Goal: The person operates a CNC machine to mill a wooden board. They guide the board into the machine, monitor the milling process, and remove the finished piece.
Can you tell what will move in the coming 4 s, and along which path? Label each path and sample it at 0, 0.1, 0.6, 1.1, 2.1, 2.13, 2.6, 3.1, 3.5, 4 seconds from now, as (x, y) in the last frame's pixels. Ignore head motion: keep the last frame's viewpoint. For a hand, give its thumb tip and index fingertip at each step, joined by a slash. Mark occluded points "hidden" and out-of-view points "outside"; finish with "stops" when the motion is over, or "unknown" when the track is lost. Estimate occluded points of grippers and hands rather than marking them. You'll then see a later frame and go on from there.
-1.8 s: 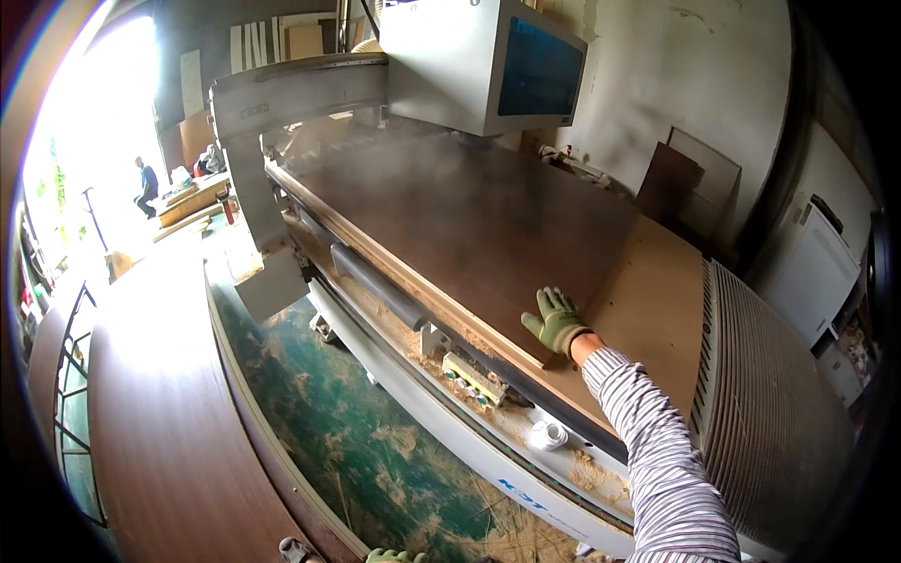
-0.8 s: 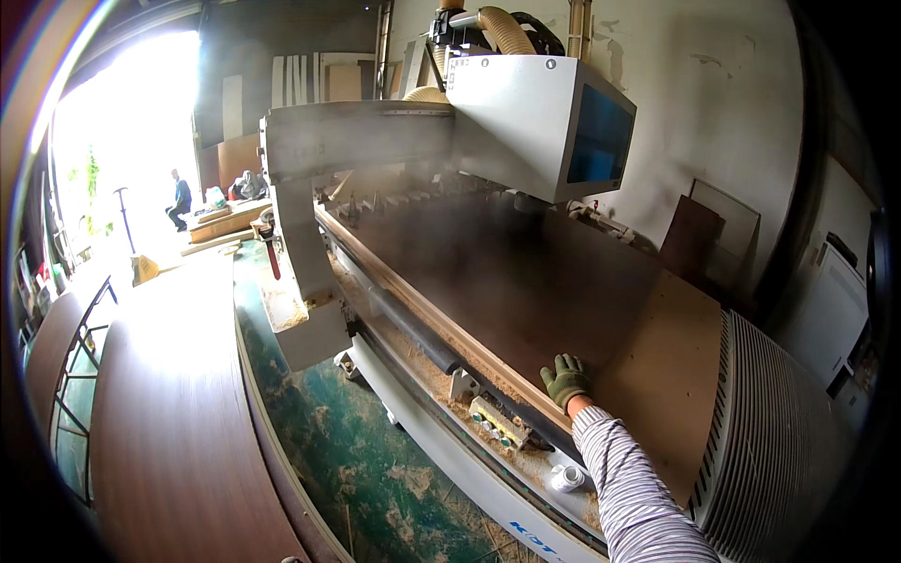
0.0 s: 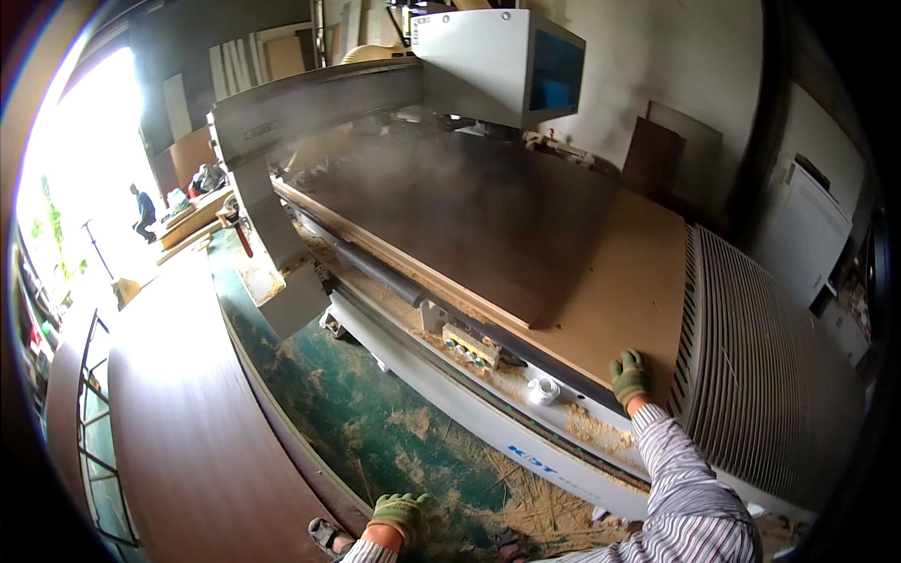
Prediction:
left hand: (426, 524)/(425, 496) (422, 522)/(421, 494) (413, 515)/(414, 493) (410, 503)/(401, 489) (347, 495)/(352, 467) (349, 495)/(354, 466) (358, 504)/(362, 469) (356, 493)/(356, 466) (354, 493)/(358, 465) (369, 492)/(363, 470)
right hand: (616, 362)/(624, 356) (615, 362)/(624, 356) (617, 358)/(623, 350) (611, 343)/(619, 343) (580, 339)/(590, 334) (582, 340)/(592, 336) (585, 339)/(596, 334) stops

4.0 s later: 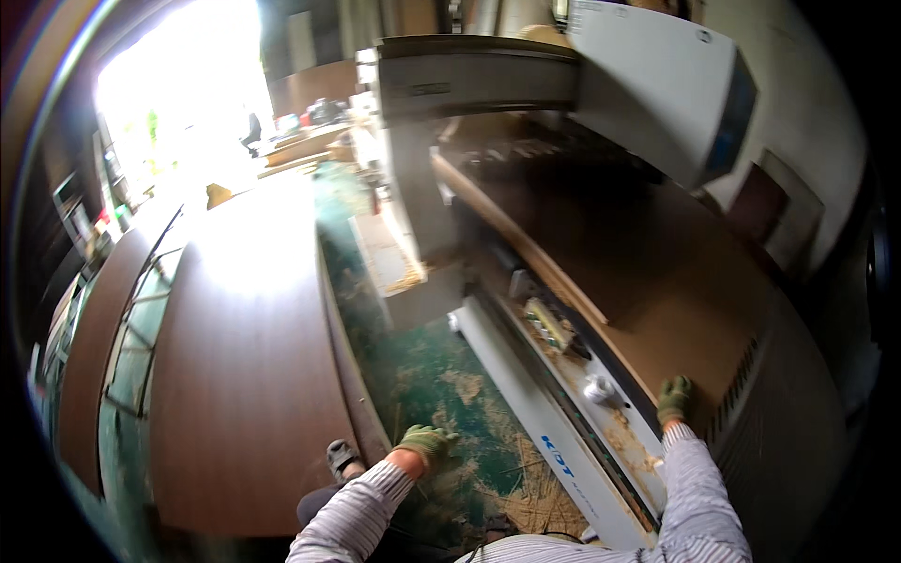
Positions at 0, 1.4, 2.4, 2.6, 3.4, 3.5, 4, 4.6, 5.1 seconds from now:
left hand: (457, 460)/(454, 438) (459, 458)/(454, 440) (452, 459)/(447, 441) (442, 454)/(443, 434) (435, 456)/(438, 432) (436, 459)/(433, 430) (440, 463)/(438, 434) (439, 461)/(438, 436) (446, 458)/(443, 435)

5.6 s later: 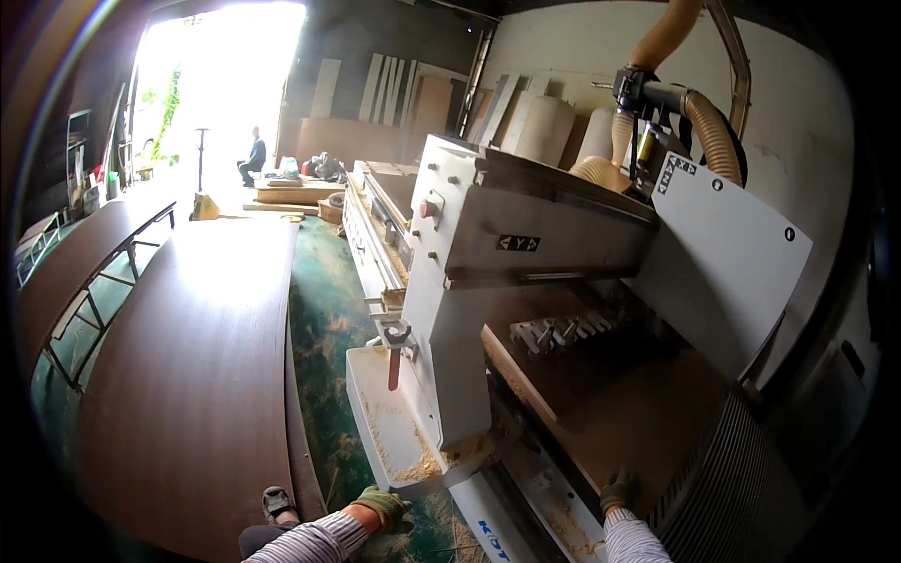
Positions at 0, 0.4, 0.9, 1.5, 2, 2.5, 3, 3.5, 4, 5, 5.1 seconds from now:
left hand: (409, 524)/(405, 507) (411, 527)/(408, 507) outside/(426, 545) outside/(428, 549) outside/(426, 553) outside outside outside/(440, 555) outside/(438, 544) outside/(442, 558) outside/(443, 558)
right hand: (613, 477)/(621, 471) (616, 479)/(621, 478) (634, 501)/(639, 503) (634, 502)/(640, 500) (636, 503)/(643, 499) (645, 514)/(651, 512) (641, 513)/(650, 509) (638, 508)/(646, 502) (638, 503)/(644, 498) (643, 511)/(648, 511) (644, 511)/(648, 511)

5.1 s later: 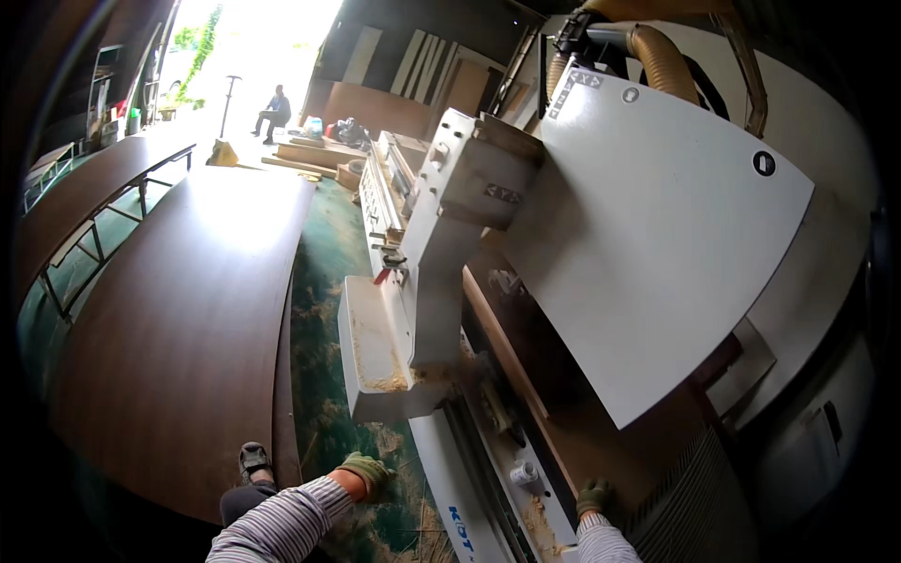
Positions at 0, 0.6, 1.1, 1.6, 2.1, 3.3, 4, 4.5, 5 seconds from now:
left hand: (391, 494)/(391, 473) (389, 494)/(390, 473) (395, 495)/(393, 476) (412, 500)/(409, 485) (416, 501)/(413, 484) stops

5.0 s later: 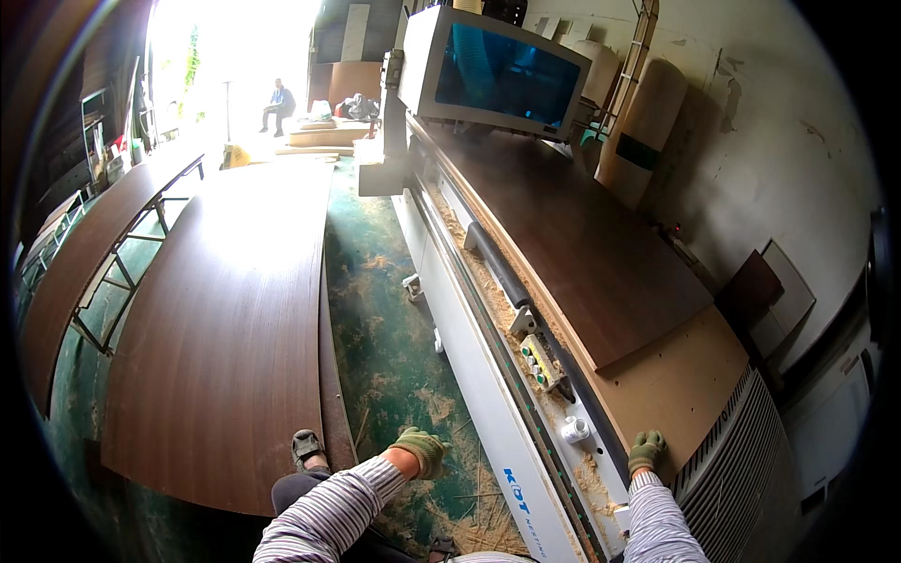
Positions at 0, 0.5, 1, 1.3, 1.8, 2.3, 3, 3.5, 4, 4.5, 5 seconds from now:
left hand: (444, 470)/(445, 449) (446, 468)/(445, 449) (445, 464)/(444, 446) (447, 463)/(445, 444) (450, 463)/(449, 442) (447, 463)/(448, 445) (425, 463)/(434, 439) (414, 470)/(427, 454) (422, 475)/(428, 461) (421, 473)/(424, 460) (423, 462)/(424, 454)

